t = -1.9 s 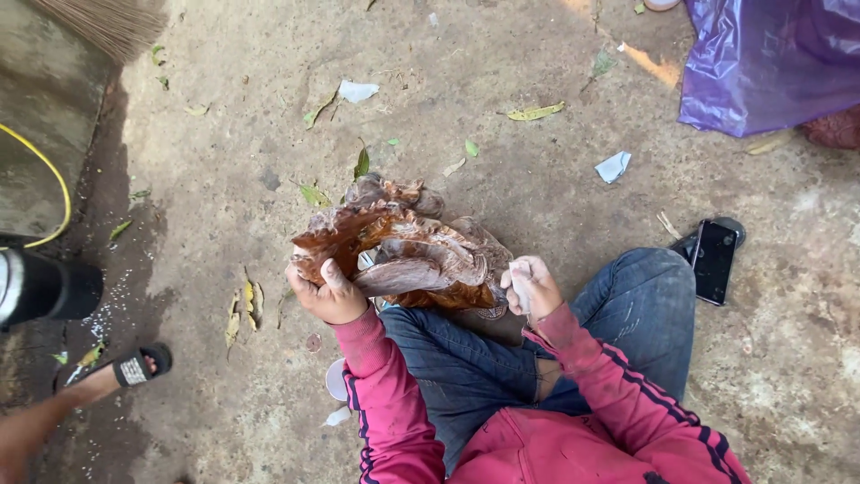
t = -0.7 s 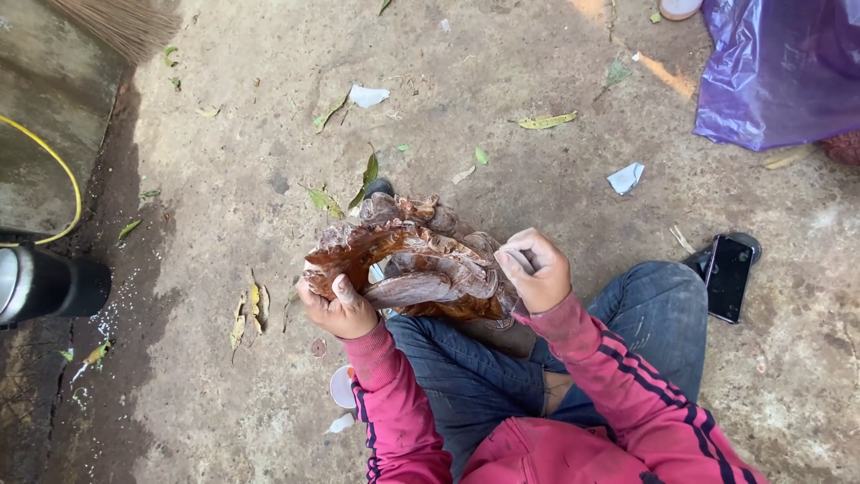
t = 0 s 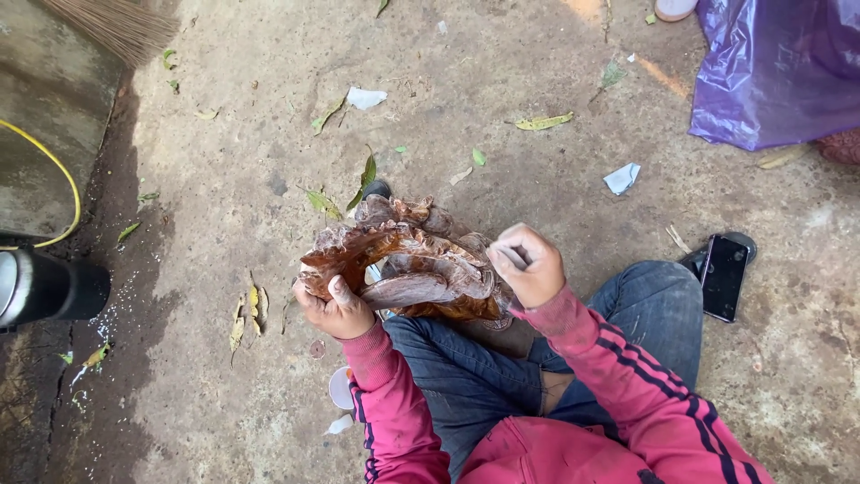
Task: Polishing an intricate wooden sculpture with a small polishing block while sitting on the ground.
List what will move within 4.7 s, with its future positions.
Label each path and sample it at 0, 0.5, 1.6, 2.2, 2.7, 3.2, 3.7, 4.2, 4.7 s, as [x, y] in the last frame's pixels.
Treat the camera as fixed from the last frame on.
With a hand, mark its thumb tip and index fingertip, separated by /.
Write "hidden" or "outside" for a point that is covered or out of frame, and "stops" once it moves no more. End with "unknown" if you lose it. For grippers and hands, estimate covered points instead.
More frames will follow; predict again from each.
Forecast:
carved brown wooden sculpture: [407, 262] [406, 264] [410, 267] [408, 273] [402, 280] [400, 283] [408, 258] [402, 266] [400, 262]
small folded sandpaper polishing block: [512, 257] [511, 255] [502, 231] [511, 244] [510, 253] [499, 249] [490, 240] [505, 265] [501, 279]
left hand: [338, 278]/[310, 272] [338, 277]/[316, 271] [336, 279]/[309, 273] [343, 270]/[318, 266] [342, 275]/[327, 267] [343, 274]/[325, 263] [345, 266]/[323, 260] stops
right hand: [491, 249]/[493, 252] [492, 250]/[493, 251] [484, 233]/[486, 234] [493, 240]/[490, 239] [495, 244]/[482, 245] [490, 241]/[476, 241] [487, 233]/[470, 233] [496, 256]/[478, 251] [489, 268]/[487, 268]

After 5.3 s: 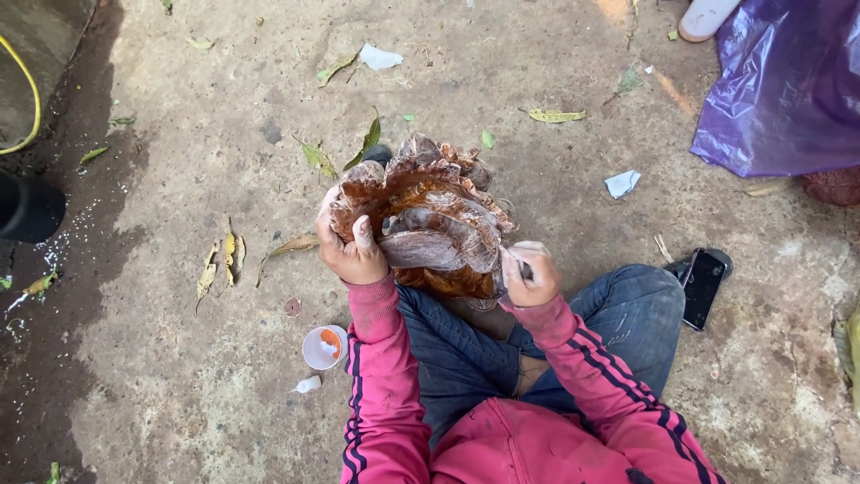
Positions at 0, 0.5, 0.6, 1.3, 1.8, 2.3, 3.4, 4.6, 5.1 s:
carved brown wooden sculpture: [423, 222] [422, 219] [424, 222] [422, 224] [424, 224] [423, 224] [426, 254] [449, 244] [450, 248]
small folded sandpaper polishing block: [511, 266] [507, 262] [504, 261] [508, 273] [510, 269] [516, 249] hidden [544, 261] [546, 265]
left hand: [369, 214]/[346, 198] [365, 215]/[346, 197] [368, 216]/[343, 196] [368, 213]/[346, 196] [365, 211]/[344, 193] [369, 212]/[347, 193] [397, 223]/[366, 207] [401, 233]/[372, 224] [403, 235]/[374, 225]
right hand: [509, 249]/[509, 252] [510, 246]/[515, 249] [508, 233]/[510, 240] [508, 248]/[511, 253] [514, 244]/[518, 251] [522, 225]/[525, 229] unknown

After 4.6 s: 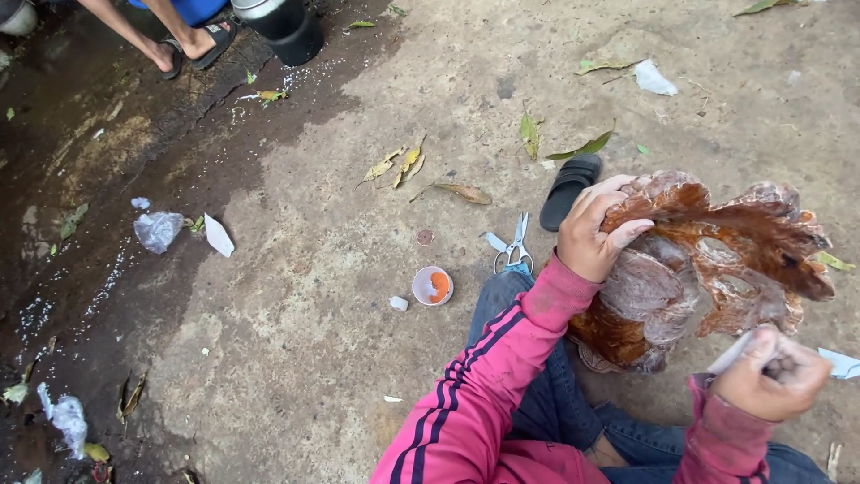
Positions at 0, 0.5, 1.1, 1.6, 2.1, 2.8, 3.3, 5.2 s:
carved brown wooden sculpture: [692, 269] [691, 273] [688, 269] [684, 273] [666, 258] [667, 259] [670, 262] [653, 267]
small folded sandpaper polishing block: [732, 355] [729, 359] [750, 352] [726, 349] [724, 360] [743, 350] [750, 352] hidden
left hand: [649, 227]/[626, 200] [652, 229]/[629, 202] [653, 229]/[635, 200] [651, 221]/[637, 200] [643, 210]/[630, 193] [643, 214]/[628, 181] [647, 216]/[632, 194] [613, 224]/[607, 176]
right hand: [773, 330]/[783, 345] [772, 336]/[780, 350] [786, 332]/[787, 337] [758, 331]/[773, 343] [751, 335]/[754, 342] [748, 331]/[749, 333] [748, 332]/[754, 334] unknown

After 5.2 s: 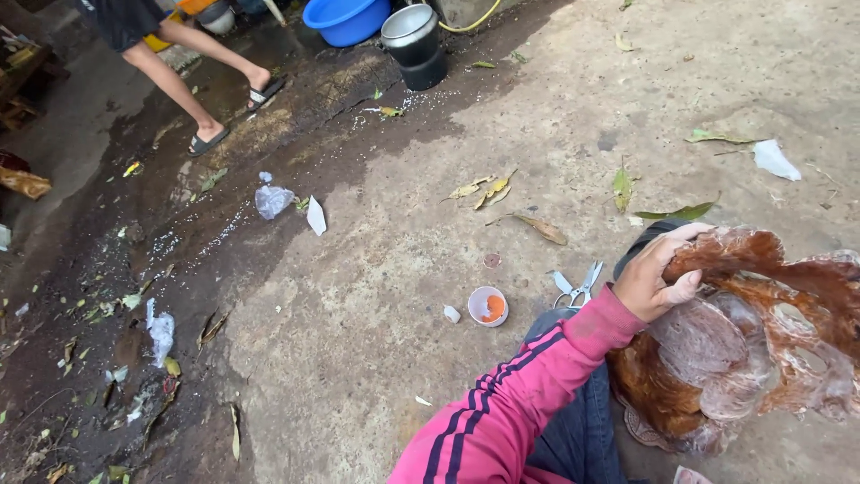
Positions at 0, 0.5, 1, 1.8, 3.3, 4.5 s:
carved brown wooden sculpture: [739, 336] [762, 352] [765, 319] stops
small folded sandpaper polishing block: hidden outside [706, 479] [749, 423] [783, 386] [781, 432]
left hand: [701, 278]/[703, 229] [714, 291]/[737, 240] [704, 456]/[716, 437] [728, 437]/[756, 412] [767, 405]/[798, 383] [762, 433]/[795, 428]

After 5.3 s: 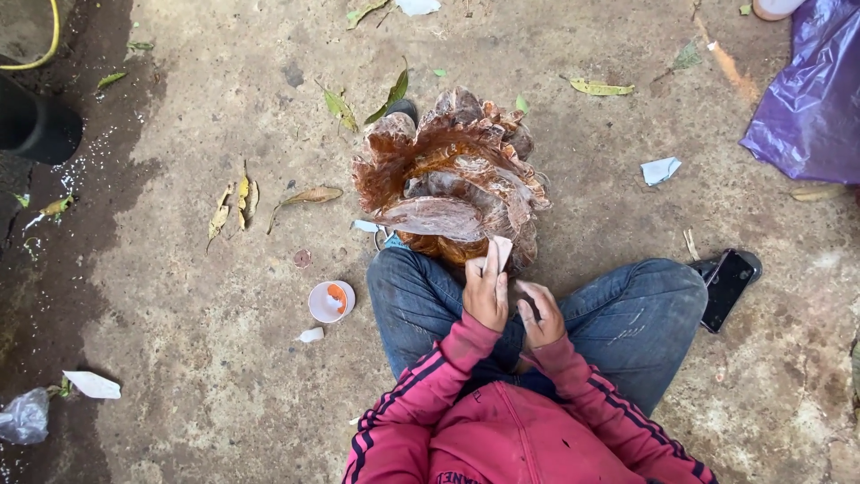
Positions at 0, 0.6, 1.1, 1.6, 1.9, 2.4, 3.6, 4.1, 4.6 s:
carved brown wooden sculpture: [451, 184] [451, 184] [451, 184] [466, 173] stops
small folded sandpaper polishing block: [501, 251] [530, 239] [526, 222] [499, 244] [494, 244] [507, 227] [493, 227] [487, 231] [479, 216]
left hand: [501, 275]/[493, 242] [493, 291]/[480, 260] [397, 236]/[350, 214] [428, 194]/[382, 167] stops
right hand: [523, 303]/[517, 283] [531, 248]/[531, 226] [517, 232]/[511, 226] [498, 248]/[512, 220] [490, 251]/[506, 221] [501, 238]/[515, 207] [490, 238]/[495, 205] [485, 239]/[490, 212] [478, 231]/[480, 201]

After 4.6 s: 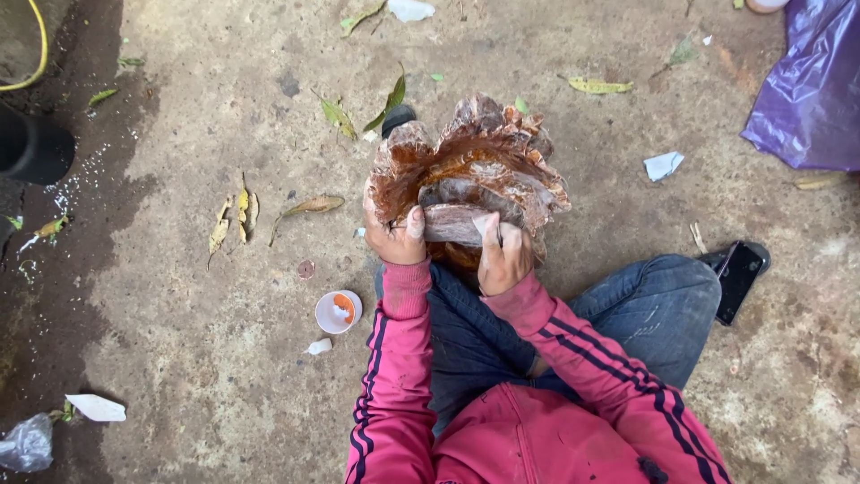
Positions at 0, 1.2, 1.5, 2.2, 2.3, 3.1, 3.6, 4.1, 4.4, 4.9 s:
small folded sandpaper polishing block: [485, 225] hidden hidden hidden hidden [448, 214] [453, 212] [475, 217] [464, 221] [472, 221]
left hand: [428, 204]/[381, 180] [419, 208]/[378, 179] [416, 207]/[378, 179] [406, 206]/[378, 177] [405, 209]/[380, 178] [384, 231]/[382, 187] stops
right hand: [485, 240]/[486, 210] [472, 227]/[471, 191] [491, 233]/[489, 203] [471, 237]/[471, 200] [450, 228]/[443, 195] [449, 230]/[439, 206] [454, 230]/[445, 204] [469, 233]/[475, 206] [460, 238]/[463, 209] [466, 238]/[474, 210]

